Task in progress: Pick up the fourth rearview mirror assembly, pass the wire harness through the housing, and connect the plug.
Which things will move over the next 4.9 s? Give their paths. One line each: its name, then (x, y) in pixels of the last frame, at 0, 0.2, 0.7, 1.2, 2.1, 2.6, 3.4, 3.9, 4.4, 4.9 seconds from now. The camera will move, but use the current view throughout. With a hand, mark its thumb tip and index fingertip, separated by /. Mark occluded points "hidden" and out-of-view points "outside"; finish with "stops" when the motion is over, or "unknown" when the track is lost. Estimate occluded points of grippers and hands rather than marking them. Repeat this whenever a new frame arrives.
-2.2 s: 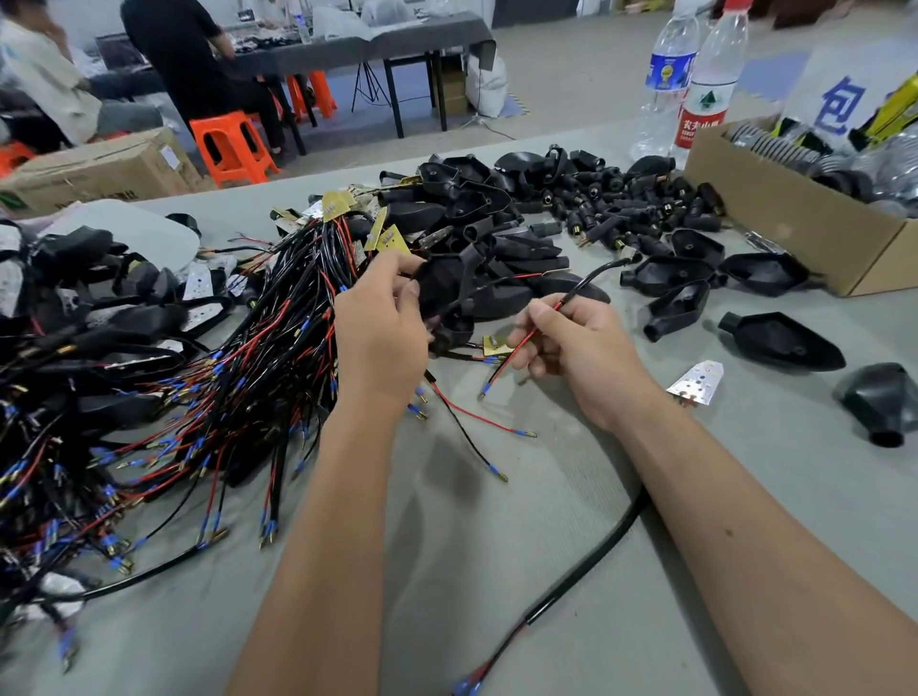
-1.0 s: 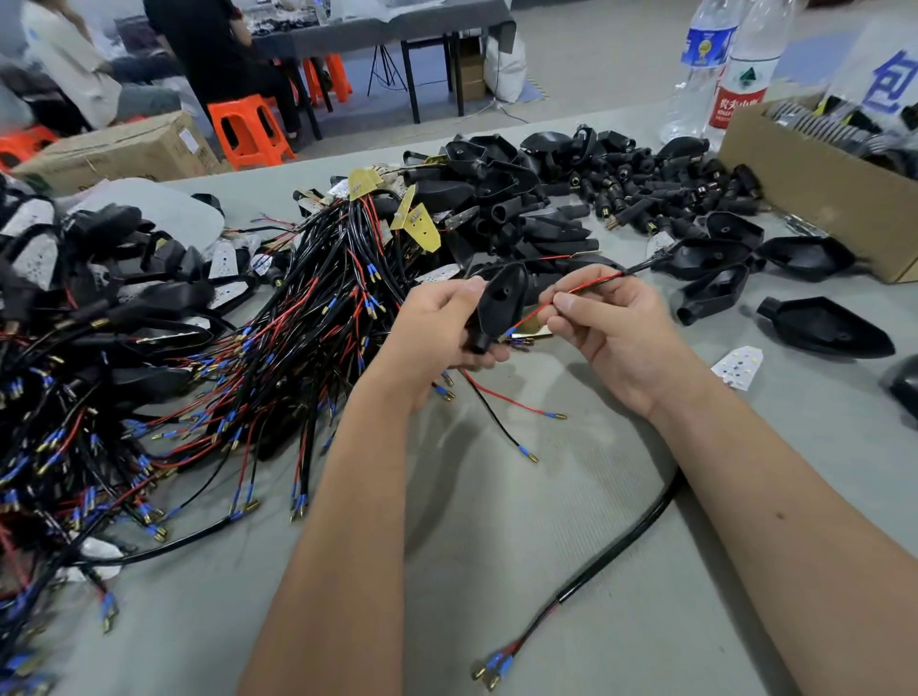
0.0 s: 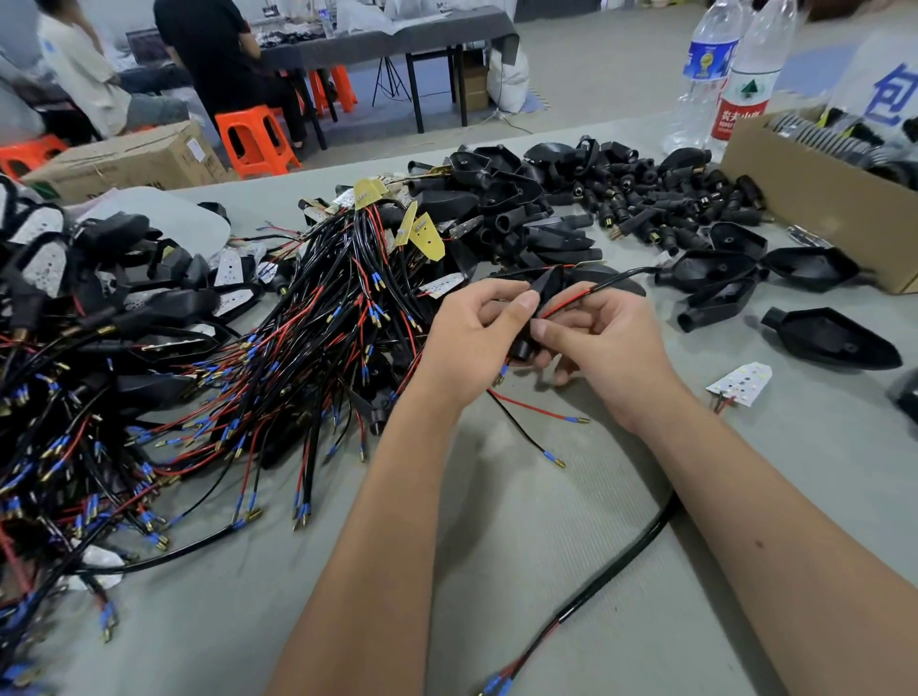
black mirror housing: (538, 304) (540, 293) (531, 272) (567, 287) (567, 297) (577, 295) (568, 296) (563, 299) (582, 292) (593, 283)
wire harness with LED board: (624, 276) (622, 277) (608, 261) (612, 279) (572, 290) (572, 296) (519, 394) (508, 411) (509, 409) (467, 418)
left hand: (522, 301)/(530, 300) (534, 339)/(543, 288) (515, 332)/(509, 309) (530, 373)/(520, 359) (536, 363)/(529, 364) (539, 363)/(532, 365) (525, 387)/(519, 386) (541, 377)/(523, 385) (550, 364)/(549, 376) (504, 392)/(507, 407)
right hand: (532, 325)/(541, 323) (537, 319)/(542, 325) (534, 311)/(568, 284) (541, 306)/(540, 282) (562, 287)/(553, 291) (575, 273)/(560, 275) (547, 299)/(542, 309) (538, 299)/(543, 303) (555, 276)/(555, 295) (566, 277)/(571, 292)

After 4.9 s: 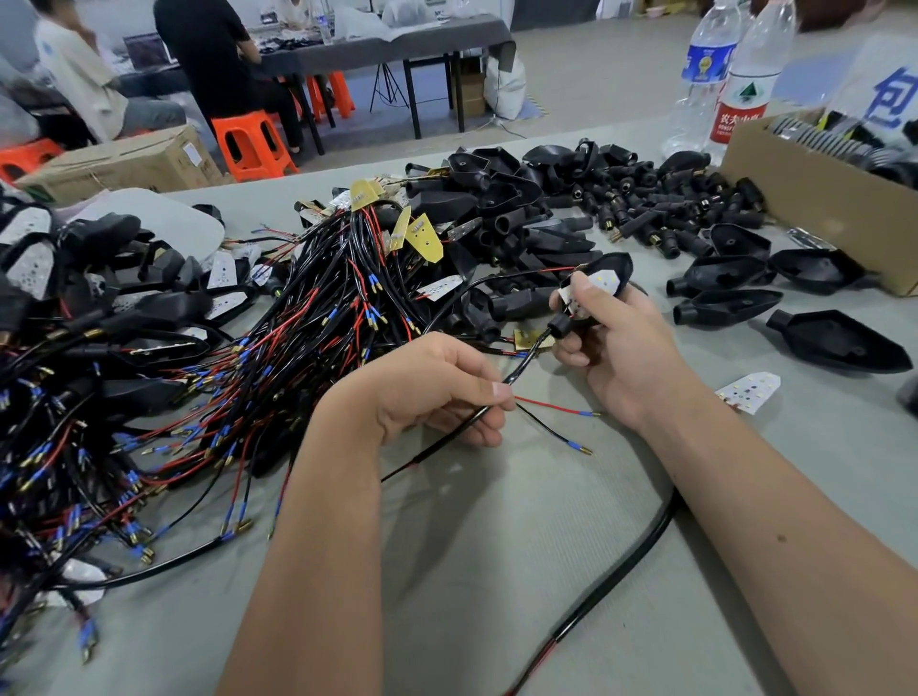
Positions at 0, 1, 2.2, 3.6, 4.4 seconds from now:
black mirror housing: (595, 284) (547, 360) (556, 414) (483, 556) (477, 575)
wire harness with LED board: (466, 423) (412, 260) (497, 323) (471, 407) (496, 396)
left hand: (505, 396)/(508, 411) (320, 235)/(380, 238) (500, 261)/(517, 247) (495, 317)/(509, 315) (513, 322)/(527, 309)
right hand: (568, 278)/(573, 293) (555, 330)/(556, 338) (586, 299)/(609, 311) (578, 262)/(582, 282) (558, 281)/(582, 259)

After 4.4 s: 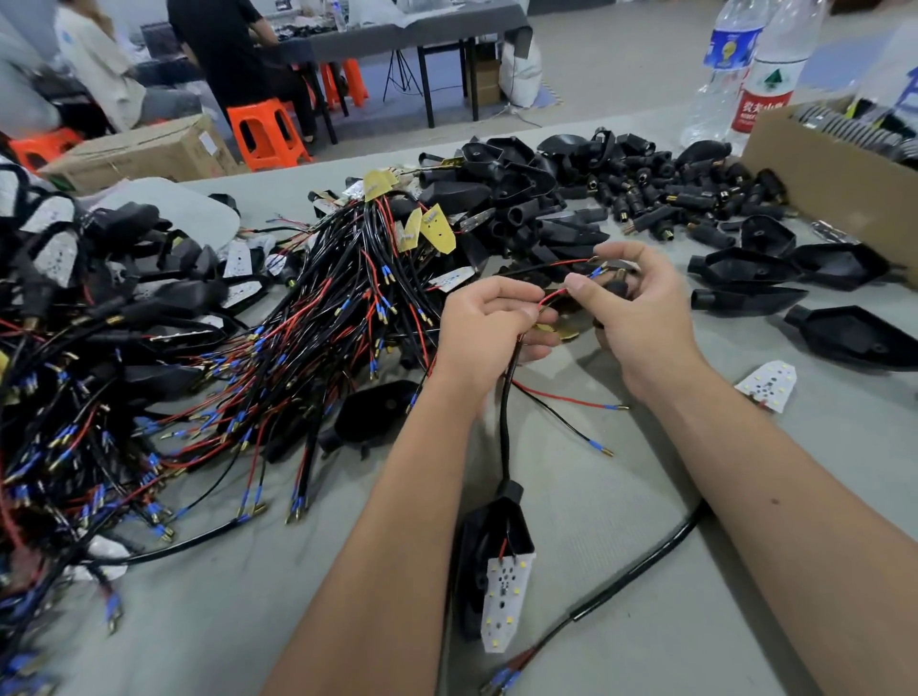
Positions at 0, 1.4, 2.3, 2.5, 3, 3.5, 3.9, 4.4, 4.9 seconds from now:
black mirror housing: (485, 563) (496, 595) (492, 595) (492, 593) (496, 590) (489, 581) (535, 584) stops
wire harness with LED board: (506, 387) (478, 404) (511, 399) (507, 395) (508, 393) (550, 388) (568, 394) (577, 392) (603, 398)
black mounting stem plug: (614, 283) (599, 281) (575, 290) (566, 287) (568, 280) (583, 276) (591, 277) (601, 272) (597, 271)
left hand: (524, 314)/(538, 301) (529, 306)/(503, 300) (539, 313)/(523, 289) (540, 312)/(504, 286) (527, 311)/(514, 275) (514, 284)/(525, 286) (551, 295)/(545, 322) (526, 270)/(539, 270) (562, 305)/(570, 317)
right hand: (571, 273)/(596, 252) (605, 263)/(603, 266) (580, 269)/(603, 266) (574, 277)/(580, 264) (576, 261)/(564, 262) (588, 256)/(576, 262) (603, 254)/(584, 267) (620, 243)/(594, 252) (611, 242)/(588, 255)

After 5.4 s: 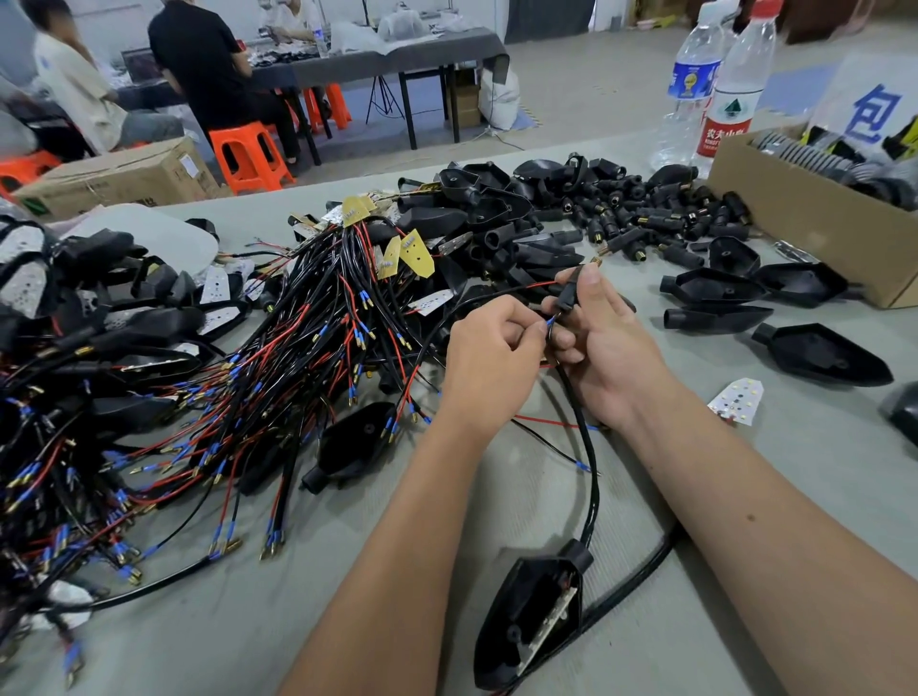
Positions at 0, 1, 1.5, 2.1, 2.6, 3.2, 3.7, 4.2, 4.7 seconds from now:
black mirror housing: (525, 617) (535, 612) (535, 611) (539, 606) (538, 605) (538, 584) (546, 604) (545, 601) (533, 571)
wire harness with LED board: (579, 416) (562, 415) (543, 414) (520, 419) (515, 421) (513, 406) (529, 414) (511, 414) (506, 392)
black mounting stem plug: (569, 291) (564, 291) (566, 287) (562, 295) (553, 301) (548, 305) (504, 335) (495, 358) (528, 320)
left hand: (535, 322)/(540, 335) (518, 317)/(545, 309) (524, 321)/(532, 319) (529, 321)/(542, 326) (527, 319)/(535, 330) (520, 333)/(528, 333) (500, 285)/(494, 309) (471, 277)/(467, 298) (509, 316)/(505, 343)
right hand: (585, 265)/(557, 279) (573, 271)/(557, 272) (578, 274)/(564, 268) (569, 274)/(557, 275) (556, 282)/(544, 289) (549, 289)/(532, 286) (496, 332)/(485, 304) (489, 346)/(488, 342) (534, 302)/(544, 308)

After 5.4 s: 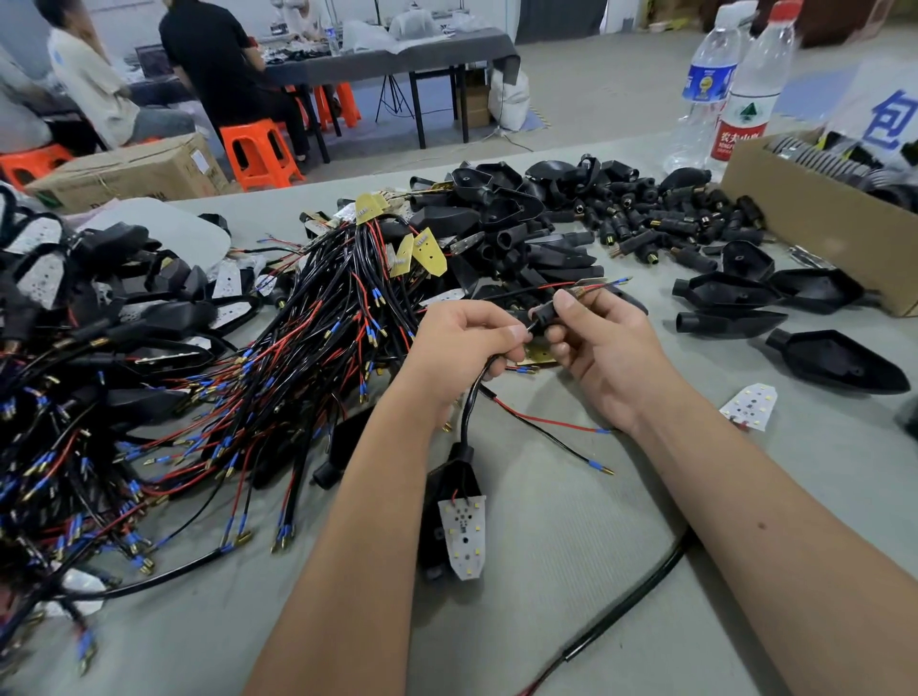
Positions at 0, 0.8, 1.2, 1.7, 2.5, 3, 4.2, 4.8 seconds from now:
black mirror housing: (449, 514) (451, 501) (447, 514) (447, 457) (449, 435) (457, 430) (471, 392) (474, 385)
wire harness with LED board: (485, 366) (505, 358) (514, 358) (581, 307) (586, 287) (600, 282) (606, 278) (605, 288)
black mounting stem plug: (544, 316) (536, 321) (543, 322) (536, 348) (527, 343) (540, 333) (539, 328) (529, 337)
left hand: (515, 336)/(522, 344) (514, 346)/(514, 342) (523, 340)/(521, 336) (520, 353)/(529, 358) (511, 335)/(529, 348) (531, 344)/(532, 363) (512, 339)/(524, 353) (505, 335)/(525, 350)
right hand: (554, 299)/(560, 302) (545, 312)/(545, 297) (553, 292)/(533, 302) (611, 274)/(588, 280) (565, 289)/(553, 291) (576, 286)/(562, 289) (554, 300)/(547, 312) (541, 310)/(538, 316)

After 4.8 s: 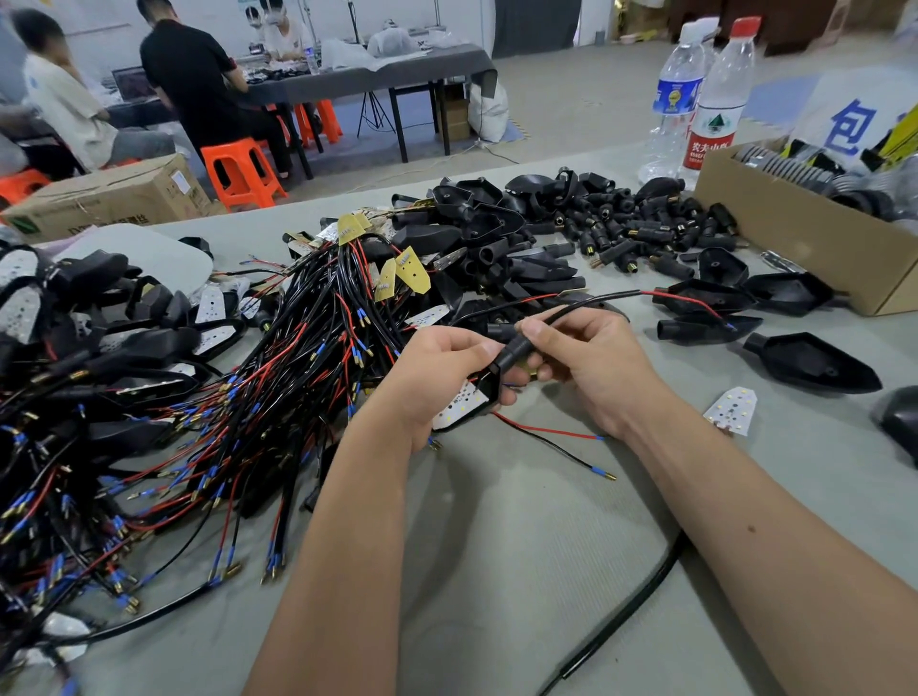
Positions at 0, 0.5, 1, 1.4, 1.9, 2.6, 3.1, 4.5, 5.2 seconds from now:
black mirror housing: (462, 402) (473, 384) (483, 355) (485, 388) (481, 379) (487, 357) (485, 358) (469, 366) (465, 359)
wire harness with LED board: (585, 301) (595, 297) (615, 294) (596, 295) (619, 295) (608, 296) (611, 295) (607, 292) (597, 293)
black mounting stem plug: (514, 352) (525, 339) (543, 322) (527, 336) (540, 337) (542, 328) (543, 328) (527, 331) (518, 329)
left hand: (490, 351)/(510, 365) (476, 383)/(506, 356) (478, 362)/(491, 361) (522, 352)/(521, 354) (493, 374)/(509, 359) (479, 361)/(491, 352) (477, 364)/(488, 352) (479, 367)/(491, 352) (456, 366)/(485, 349)
right hand: (525, 325)/(522, 330) (536, 315)/(532, 326) (573, 293)/(562, 297) (548, 301)/(543, 316) (578, 293)/(571, 308) (552, 298)/(552, 315) (569, 291)/(549, 313) (570, 282)/(545, 303) (541, 308)/(529, 325)

